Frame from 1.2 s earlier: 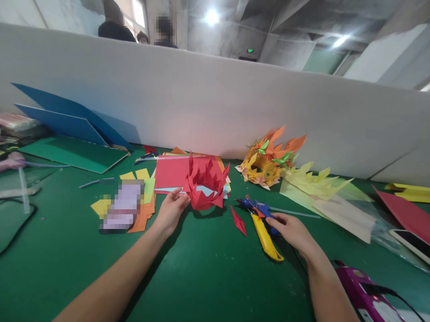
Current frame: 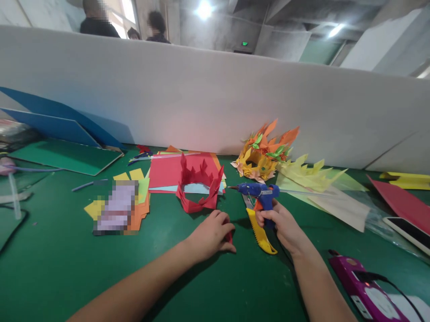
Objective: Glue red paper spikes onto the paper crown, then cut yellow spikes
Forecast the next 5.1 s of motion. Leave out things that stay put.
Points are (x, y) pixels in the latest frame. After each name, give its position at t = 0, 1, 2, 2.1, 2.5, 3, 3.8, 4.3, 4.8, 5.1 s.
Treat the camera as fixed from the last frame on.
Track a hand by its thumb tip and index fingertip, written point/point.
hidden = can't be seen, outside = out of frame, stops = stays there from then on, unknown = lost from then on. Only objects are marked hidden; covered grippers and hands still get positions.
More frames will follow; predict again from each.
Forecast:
blue hot glue gun: (259, 195) (253, 201) (243, 211) (240, 212) (238, 212) (238, 212) (239, 212) (249, 202) (267, 197) (265, 193)
red paper spike: (230, 237) (199, 205) (200, 210) (199, 212) (199, 212) (198, 210) (194, 206) stops
left hand: (237, 256)/(234, 234) (205, 203)/(206, 199) (199, 199)/(193, 198) (197, 198)/(196, 196) (197, 199)/(197, 196) (196, 197)/(195, 195) (191, 192)/(189, 189) (190, 190)/(187, 187) stops
right hand: (257, 212)/(262, 206) (248, 210)/(248, 216) (235, 225)/(240, 227) (235, 225)/(240, 228) (234, 223)/(239, 228) (234, 222)/(244, 234) (235, 223)/(245, 234) (245, 209)/(250, 211) (265, 198)/(273, 212) (266, 195)/(273, 201)

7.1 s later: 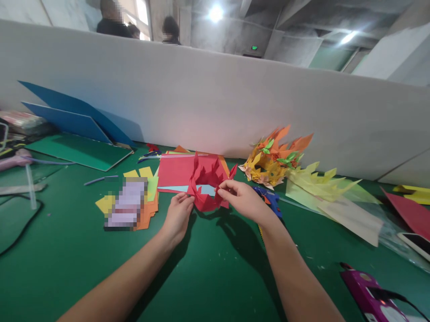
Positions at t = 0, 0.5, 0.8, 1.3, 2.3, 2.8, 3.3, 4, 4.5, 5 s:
red paper spike: (222, 193) (228, 182) (229, 179) (217, 187) stops
left hand: (194, 197)/(186, 194) (211, 204)/(208, 196) (217, 206)/(206, 191) (214, 201)/(201, 189) (211, 198)/(205, 188) (210, 197)/(203, 188) (211, 198)/(204, 188) (210, 199)/(204, 190) stops
right hand: (219, 191)/(219, 196) (230, 177)/(230, 182) (235, 171)/(235, 173) (221, 182)/(221, 186) (220, 184)/(222, 188) (213, 197)/(216, 184) stops

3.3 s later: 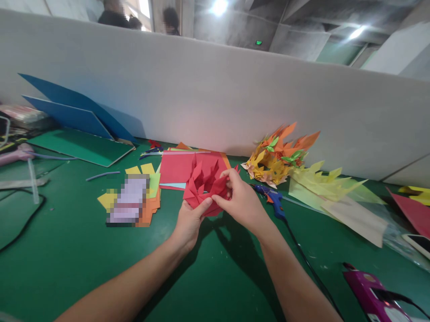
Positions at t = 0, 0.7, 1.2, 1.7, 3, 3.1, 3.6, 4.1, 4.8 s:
red paper crown: (208, 187) (208, 187) (209, 188) (209, 188) (210, 188) (210, 187) (211, 188) (209, 187) (214, 153)
right hand: (217, 197)/(220, 183) (215, 196)/(219, 183) (216, 196)/(220, 182) (218, 196)/(219, 182) (218, 200)/(214, 182) (217, 199)/(213, 182) (227, 202)/(228, 185) (220, 205)/(219, 195) (221, 159)/(221, 155)

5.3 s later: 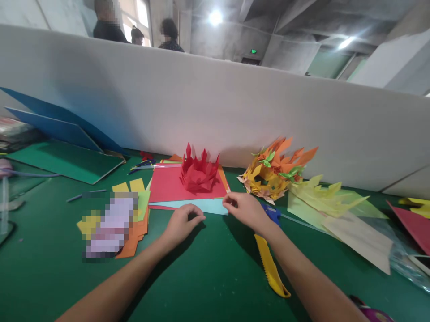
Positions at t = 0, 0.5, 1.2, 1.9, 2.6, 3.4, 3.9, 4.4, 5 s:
pale yellow paper sheet: hidden hidden hidden hidden (220, 197) (217, 195) (214, 195) (211, 193) (208, 198)
left hand: (203, 217)/(201, 220) (211, 224)/(206, 228) (206, 219)/(198, 226) (210, 226)/(214, 222) (202, 199)/(204, 196) (196, 202)/(207, 191) (195, 204)/(204, 188) (200, 200)/(202, 188) (193, 200)/(203, 188)
right hand: (226, 204)/(223, 207) (216, 225)/(211, 228) (221, 212)/(222, 201) (234, 214)/(239, 195) (231, 203)/(239, 190) (224, 204)/(224, 189) (214, 201)/(217, 183) (212, 202)/(220, 175) (209, 190)/(207, 197)

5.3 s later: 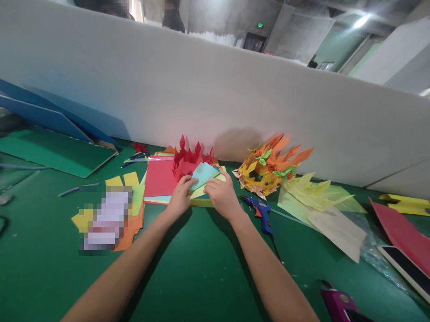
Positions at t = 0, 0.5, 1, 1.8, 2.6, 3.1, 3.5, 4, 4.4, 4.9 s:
pale yellow paper sheet: (204, 190) (202, 215) (193, 222) (205, 209) (197, 218) (191, 261) (190, 259) (187, 251) (190, 246) (201, 222)
pale yellow paper sheet: hidden (197, 217) (190, 225) (196, 226) (198, 229) (191, 269) (190, 311) stops
left hand: (186, 192)/(198, 182) (197, 205)/(205, 209) (184, 236)/(192, 237) (186, 231)/(185, 231) unknown
right hand: (207, 188)/(204, 197) (221, 231)/(211, 237) (237, 252)/(235, 229) (232, 226)/(243, 199) (253, 242)/(249, 234) (231, 257)/(218, 262) (232, 263)/(226, 271) (234, 237)/(220, 220) (225, 245)/(213, 228) (229, 227)/(223, 225)

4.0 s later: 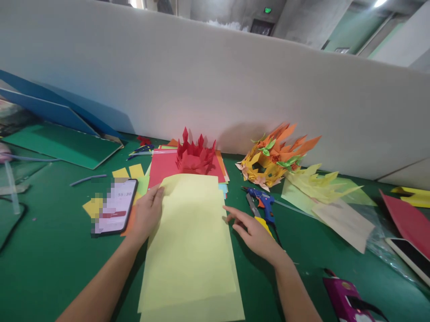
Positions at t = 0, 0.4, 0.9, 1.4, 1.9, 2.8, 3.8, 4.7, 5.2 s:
pale yellow paper sheet: (190, 237) (192, 233) (204, 211) (195, 232) (202, 230) (206, 225) (206, 228) stops
left hand: (162, 189)/(166, 194) (166, 190)/(166, 193) (173, 207)/(177, 191) unknown
right hand: (235, 225)/(222, 209) (226, 233)/(215, 217) (231, 215)/(225, 214) (224, 221)/(232, 229) (235, 209)/(239, 200) (213, 222)/(215, 205) (209, 223)/(217, 207) stops

